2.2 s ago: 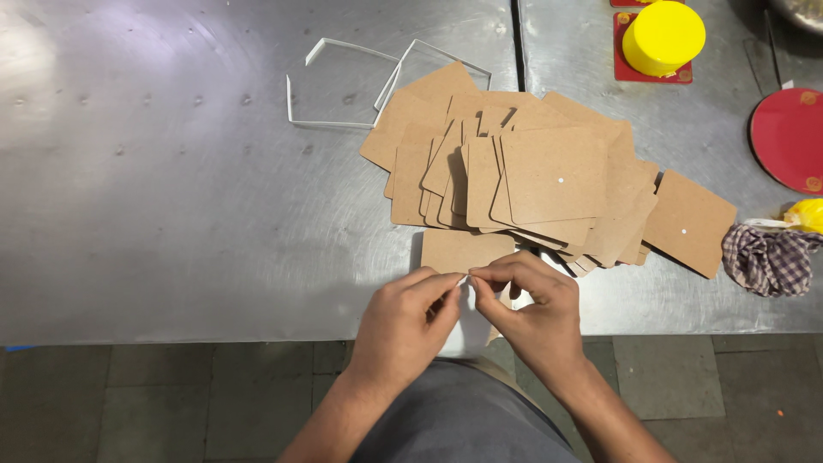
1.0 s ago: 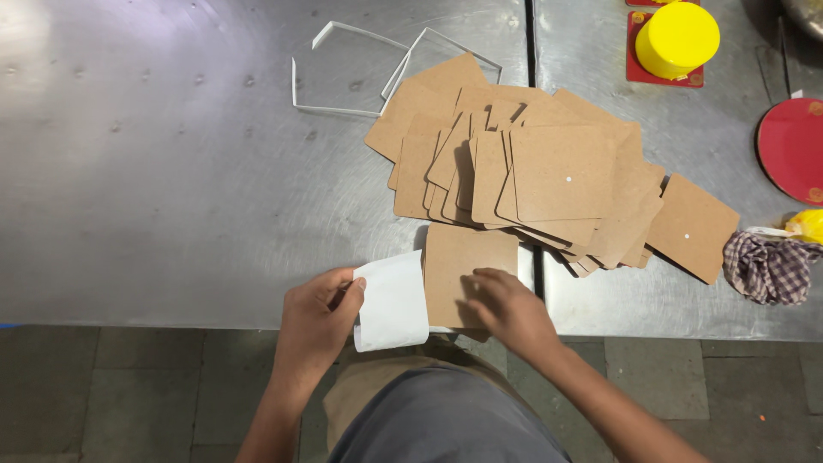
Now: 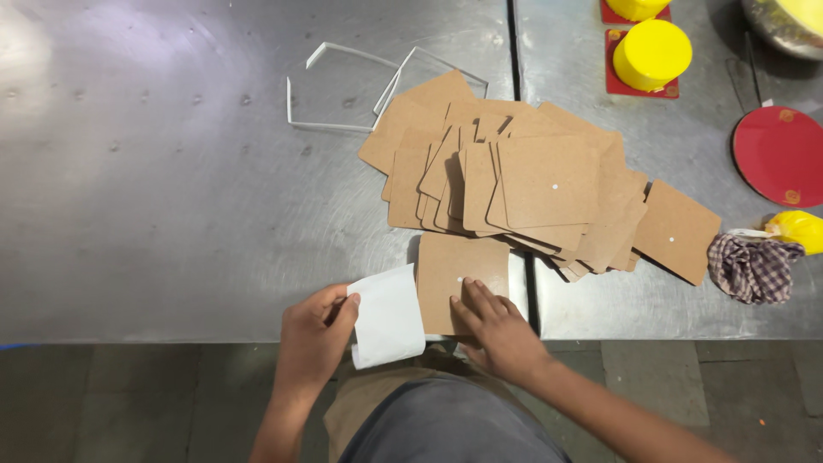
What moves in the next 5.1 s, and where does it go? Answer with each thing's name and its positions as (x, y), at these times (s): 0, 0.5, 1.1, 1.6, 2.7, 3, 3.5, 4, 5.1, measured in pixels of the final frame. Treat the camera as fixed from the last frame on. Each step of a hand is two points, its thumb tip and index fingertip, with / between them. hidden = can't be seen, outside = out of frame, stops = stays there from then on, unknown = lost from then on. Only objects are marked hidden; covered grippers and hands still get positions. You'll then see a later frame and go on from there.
white sticker sheet: (387, 316) (351, 283) (413, 299) (499, 299) (487, 280) (454, 270) (335, 267) (317, 251) (457, 253)
brown cardboard square: (463, 283) (461, 300) (539, 185) (538, 184) (538, 184) (538, 184) (538, 184) (538, 184) hidden
brown cardboard square: hidden (489, 272) (489, 272) (489, 272) (489, 272) (489, 272) (489, 272) (459, 295) (539, 175)
left hand: (356, 297)/(360, 288) (303, 273)/(314, 273) (373, 288)/(378, 271) (459, 295)/(467, 285) (481, 318)/(478, 330) (434, 304)/(441, 303) (337, 300)/(339, 295) (307, 291)/(311, 286) (446, 298)/(450, 290)
right hand: (468, 342)/(455, 297) (509, 314)/(490, 294) (521, 243)/(522, 215) (507, 279)/(514, 245) (496, 316)/(502, 306) (503, 303)/(503, 300) (460, 291)/(473, 287) (446, 341)/(422, 307) (457, 293)/(458, 277)

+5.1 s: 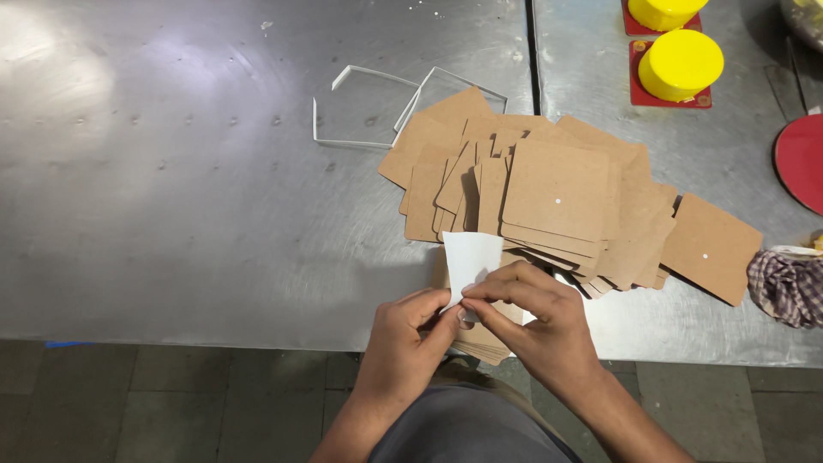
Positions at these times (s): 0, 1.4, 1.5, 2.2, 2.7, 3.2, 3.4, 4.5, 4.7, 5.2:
white sticker sheet: (471, 266) (376, 282) (365, 271) (419, 268) (471, 269) (417, 285) (380, 295) (382, 276) (424, 274) (464, 272)
brown cardboard square: (482, 315) (468, 307) (465, 306) (564, 188) (566, 188) (566, 188) (566, 188) hidden hidden hidden
brown cardboard square: hidden (476, 299) (476, 299) (476, 299) (476, 299) (476, 299) (476, 299) (561, 189) stops
left hand: (459, 310)/(465, 303) (363, 307)/(367, 300) (347, 303)/(354, 297) (398, 300)/(411, 297) (455, 310)/(465, 298) (393, 309)/(396, 299) (368, 321)/(369, 309) (369, 301)/(378, 293) (401, 300)/(412, 297) (452, 307)/(458, 295)
right hand: (470, 306)/(471, 290) (452, 348)/(431, 311) (459, 356)/(430, 322) (532, 237)/(535, 205) (461, 302)/(463, 290) (481, 300)/(481, 299) (483, 307)/(493, 302) (532, 239)/(531, 207) (531, 242)/(530, 219) (467, 301)/(468, 285)

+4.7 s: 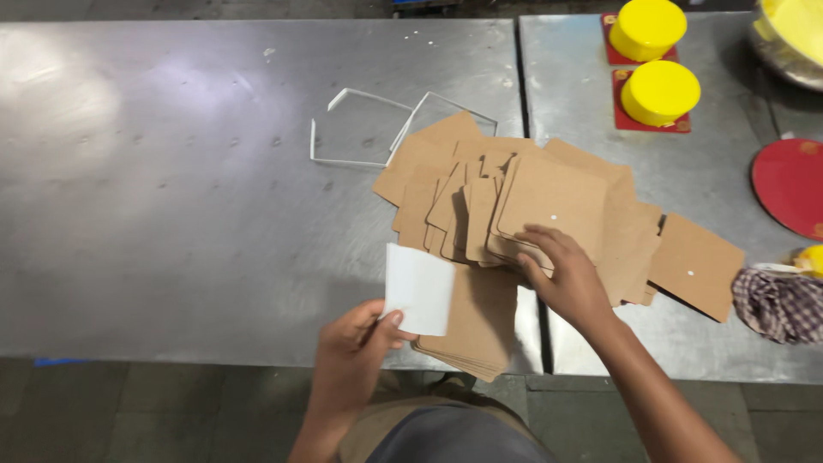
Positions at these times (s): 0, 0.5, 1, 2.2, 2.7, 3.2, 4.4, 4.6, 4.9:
white sticker sheet: (418, 291) (457, 288) (451, 302) hidden hidden (442, 261) (491, 281) (482, 291) (484, 301)
brown cardboard square: (469, 315) (469, 315) (469, 315) hidden hidden (511, 226) (516, 215) stops
left hand: (396, 316)/(406, 313) (446, 323)/(451, 311) (429, 331)/(432, 316) unknown
right hand: (523, 259)/(522, 237) (460, 317)/(461, 301) (475, 328)/(477, 323) unknown

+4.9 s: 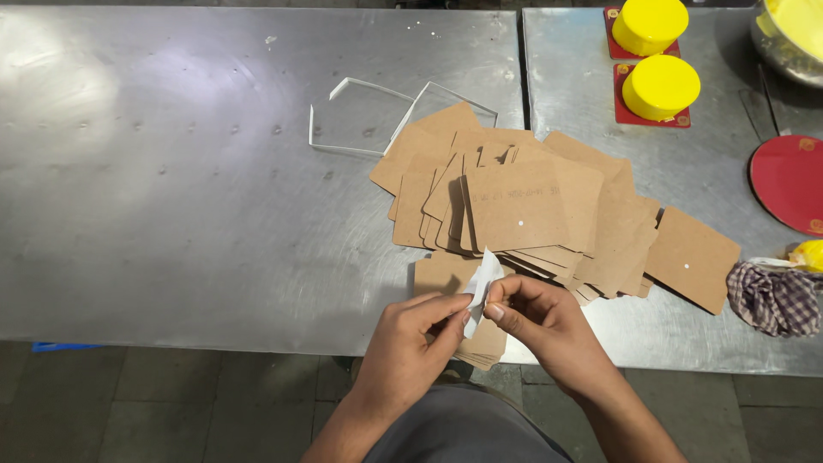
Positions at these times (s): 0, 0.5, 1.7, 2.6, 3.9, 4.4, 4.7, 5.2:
white sticker sheet: (482, 289) (485, 286) (478, 316) (483, 300) (391, 287) (370, 252) (371, 273) (462, 281)
brown cardboard square: (450, 286) (450, 286) (450, 286) (450, 286) (450, 286) (458, 325) (553, 186) (539, 199)
left hand: (464, 316)/(471, 296) (465, 324)/(472, 305) (471, 328)/(479, 313) (474, 316)/(479, 300) (366, 288)/(376, 278) (326, 257)/(339, 247) (345, 275)/(350, 252) (432, 304)/(444, 295)
right hand: (490, 309)/(488, 310) (484, 319)/(485, 309) (488, 319)/(492, 313) (486, 316)/(488, 297) (489, 342)/(470, 307) (524, 359)/(491, 329) (590, 252)/(575, 230) (538, 274)/(538, 261)

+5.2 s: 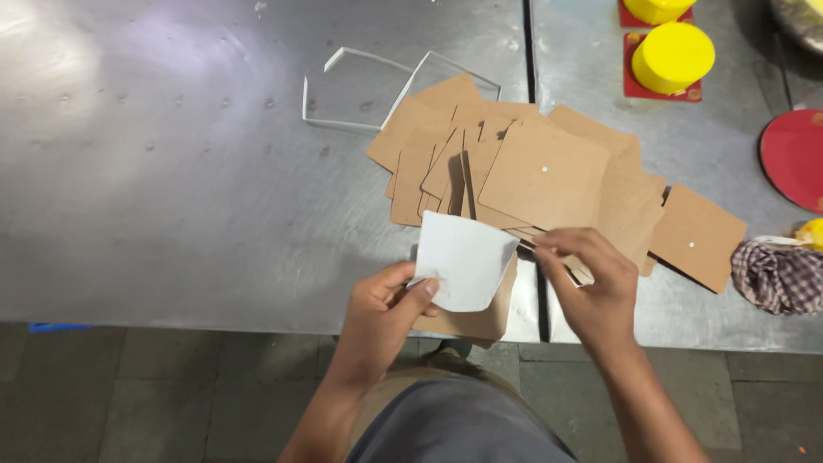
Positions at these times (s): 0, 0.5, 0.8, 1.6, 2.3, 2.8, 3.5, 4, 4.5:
white sticker sheet: (463, 261) (485, 258) (479, 259) (405, 257) (345, 222) (419, 255) (483, 252) (479, 273) (399, 267)
brown cardboard square: (473, 318) (473, 318) (473, 318) (473, 318) (435, 303) (543, 177) stops
left hand: (432, 285)/(444, 275) (465, 291)/(467, 285) (466, 291)/(469, 281) (389, 281)/(392, 277) (321, 245)/(329, 235) (402, 275)/(408, 258) (466, 291)/(471, 275) (469, 298)/(477, 286) (388, 290)/(394, 278)
right hand: (541, 254)/(541, 240) (487, 289)/(491, 273) (483, 288)/(490, 277) (469, 293)/(475, 290) (462, 328)/(436, 303) (518, 226)/(514, 198) (489, 283)/(490, 266) (488, 293)/(496, 284) (472, 295)/(474, 293)

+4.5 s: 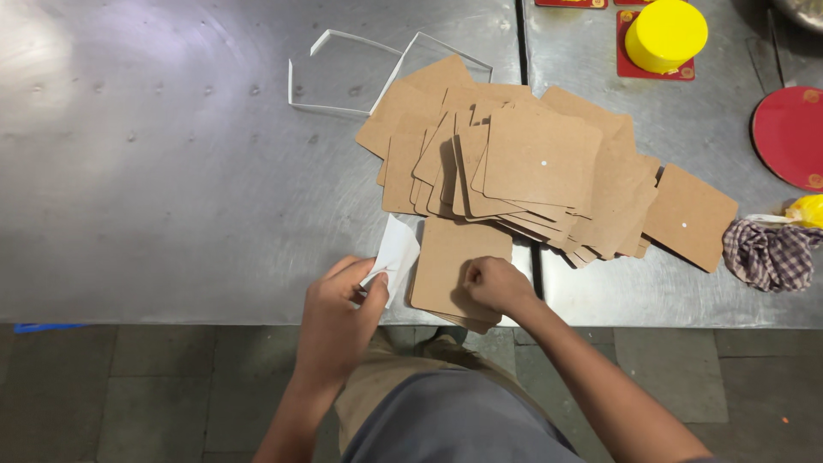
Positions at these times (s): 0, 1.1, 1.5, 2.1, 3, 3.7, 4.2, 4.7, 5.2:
white sticker sheet: (395, 256) (323, 230) (439, 252) (472, 245) (407, 254) (363, 250) (374, 245) (446, 258) (451, 252)
brown cardboard square: (459, 269) (537, 142) (538, 154) (538, 154) (538, 154) (538, 154) hidden hidden hidden
brown cardboard square: hidden (472, 274) (472, 274) (472, 274) (472, 274) (436, 277) (537, 158) stops
left hand: (384, 280)/(389, 267) (311, 244)/(320, 247) (419, 264)/(425, 260) (460, 273)/(464, 257) (397, 267)/(395, 255) (343, 262)/(343, 250) (359, 255)/(364, 245) (435, 268)/(439, 255) (447, 278)/(454, 259)
right hand: (468, 282)/(470, 279) (533, 211)/(518, 178) (518, 227)/(516, 207) (474, 268)/(479, 256) (465, 280)/(465, 280) (436, 335)/(406, 304) (511, 223)/(503, 177) (469, 270)/(467, 251) (461, 274)/(465, 265)

